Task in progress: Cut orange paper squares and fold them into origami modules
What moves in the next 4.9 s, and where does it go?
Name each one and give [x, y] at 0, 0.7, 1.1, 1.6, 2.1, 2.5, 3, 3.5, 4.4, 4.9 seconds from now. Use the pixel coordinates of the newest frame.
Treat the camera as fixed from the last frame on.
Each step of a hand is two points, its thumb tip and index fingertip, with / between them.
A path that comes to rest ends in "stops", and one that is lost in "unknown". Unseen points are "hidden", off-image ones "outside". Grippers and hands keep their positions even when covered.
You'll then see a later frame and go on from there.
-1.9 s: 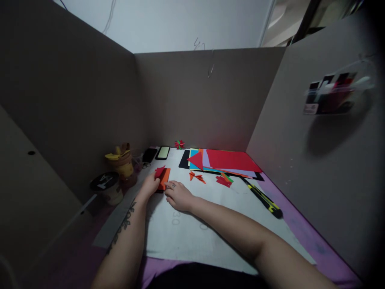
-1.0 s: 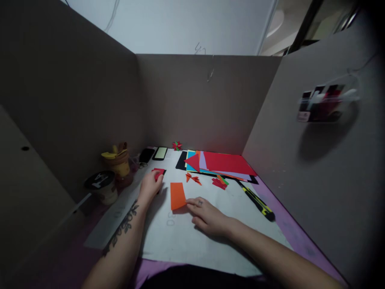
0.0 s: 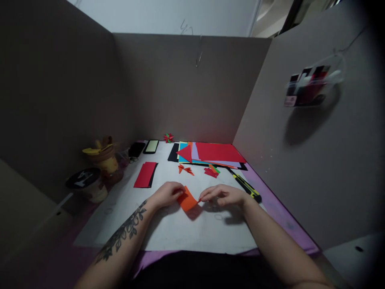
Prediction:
orange paper sheet: [187, 200] [186, 197] [188, 201] [185, 192] [183, 199] [190, 191] [192, 192] stops
left hand: [181, 191]/[185, 193] [180, 190]/[185, 191] [179, 188]/[184, 190] [178, 184]/[178, 173] [177, 189]/[184, 188] [177, 186]/[180, 185] [184, 205]/[188, 202] [184, 200]/[189, 197] stops
right hand: [218, 205]/[201, 202] [198, 204]/[188, 191] [192, 205]/[187, 202] [190, 185]/[186, 182] [189, 186]/[189, 184] [192, 184]/[191, 181] [199, 190]/[195, 187] [200, 191]/[197, 187] [199, 192]/[196, 183] [199, 192]/[197, 183]

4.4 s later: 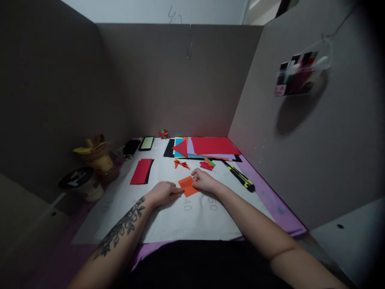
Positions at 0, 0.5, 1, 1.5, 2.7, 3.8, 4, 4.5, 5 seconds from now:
orange paper sheet: [188, 186] [189, 187] [189, 187] [187, 186] [185, 186] [188, 186] [188, 182] [186, 178] [182, 172]
left hand: [180, 195]/[185, 192] [180, 195]/[185, 192] [184, 198]/[184, 196] [185, 201]/[183, 197] [183, 199]/[182, 199] [183, 196]/[183, 196] [175, 178]/[173, 174] [180, 182]/[178, 181] [174, 176]/[177, 175]
right hand: [194, 186]/[192, 177] [195, 185]/[192, 177] [197, 184]/[193, 177] [191, 188]/[188, 189] [189, 189]/[178, 181] [189, 181]/[187, 180] [189, 175]/[188, 176] [192, 172]/[191, 168] [192, 179]/[185, 176]

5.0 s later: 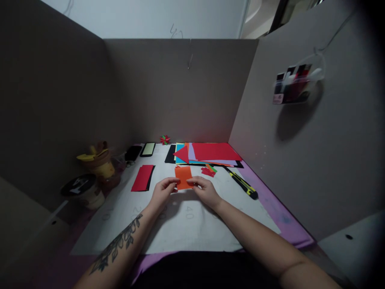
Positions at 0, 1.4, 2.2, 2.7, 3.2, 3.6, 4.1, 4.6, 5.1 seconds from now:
orange paper sheet: [183, 178] [185, 176] [182, 177] [184, 177] [184, 178] [182, 176] [178, 185] stops
yellow and black utility knife: [244, 185] [244, 185] [244, 185] [244, 185] [244, 185] [244, 185] [239, 178] [206, 183] [207, 182]
left hand: [176, 183]/[179, 181] [183, 184]/[176, 183] [186, 186]/[181, 177] [186, 187]/[179, 180] [185, 186]/[179, 179] [183, 184]/[175, 178] [177, 188]/[171, 180] [179, 189]/[179, 185] [175, 186]/[178, 185]
right hand: [194, 186]/[187, 182] [192, 182]/[198, 180] [191, 181]/[197, 175] [189, 183]/[194, 188] [187, 185]/[188, 187] [195, 176]/[197, 181] [234, 178]/[236, 173] [205, 184]/[199, 178] [205, 185]/[198, 181]

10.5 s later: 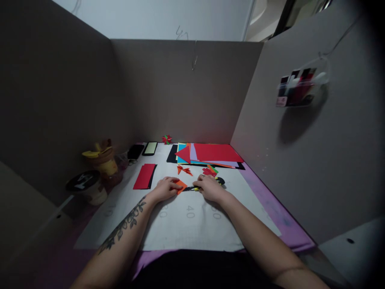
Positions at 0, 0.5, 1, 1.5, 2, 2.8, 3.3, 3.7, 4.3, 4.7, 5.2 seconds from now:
yellow and black utility knife: [202, 186] [197, 190] [238, 175] [246, 188] [246, 188] [246, 188] [246, 188] [246, 188] [244, 187] [246, 184] [222, 178]
narrow orange paper offcut strip: hidden hidden hidden hidden [182, 194] [184, 196] [214, 167] stops
left hand: [176, 190]/[183, 189] [177, 190]/[183, 189] [182, 191]/[178, 186] [178, 184]/[177, 186] [179, 190]/[175, 187] [183, 198]/[180, 184] [183, 192]/[177, 179] [174, 181]/[175, 176] [183, 197]/[186, 198] [183, 197]/[190, 194] [181, 200]/[186, 188]
right hand: [200, 188]/[194, 187] [196, 194]/[189, 192] [234, 176]/[233, 170] [191, 190]/[188, 185] [186, 189]/[186, 186] [184, 193]/[186, 191] [220, 169]/[220, 162] [192, 180]/[189, 177] [235, 183]/[241, 177] [241, 183]/[243, 179] [222, 184]/[214, 175]

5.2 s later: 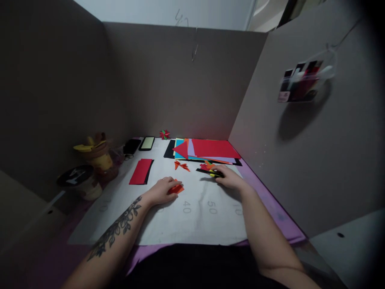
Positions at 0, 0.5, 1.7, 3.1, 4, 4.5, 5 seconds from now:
yellow and black utility knife: [219, 174] [207, 181] [206, 181] [204, 182] [196, 181] [199, 182] [201, 184]
left hand: [178, 195]/[183, 183] [172, 184]/[179, 183] [174, 183]/[180, 181] stops
right hand: [219, 180]/[211, 171] [207, 184]/[197, 177] [207, 185]/[197, 178] [205, 185]/[195, 179] [194, 184]/[185, 179] [197, 185]/[188, 181] [201, 187]/[191, 183]

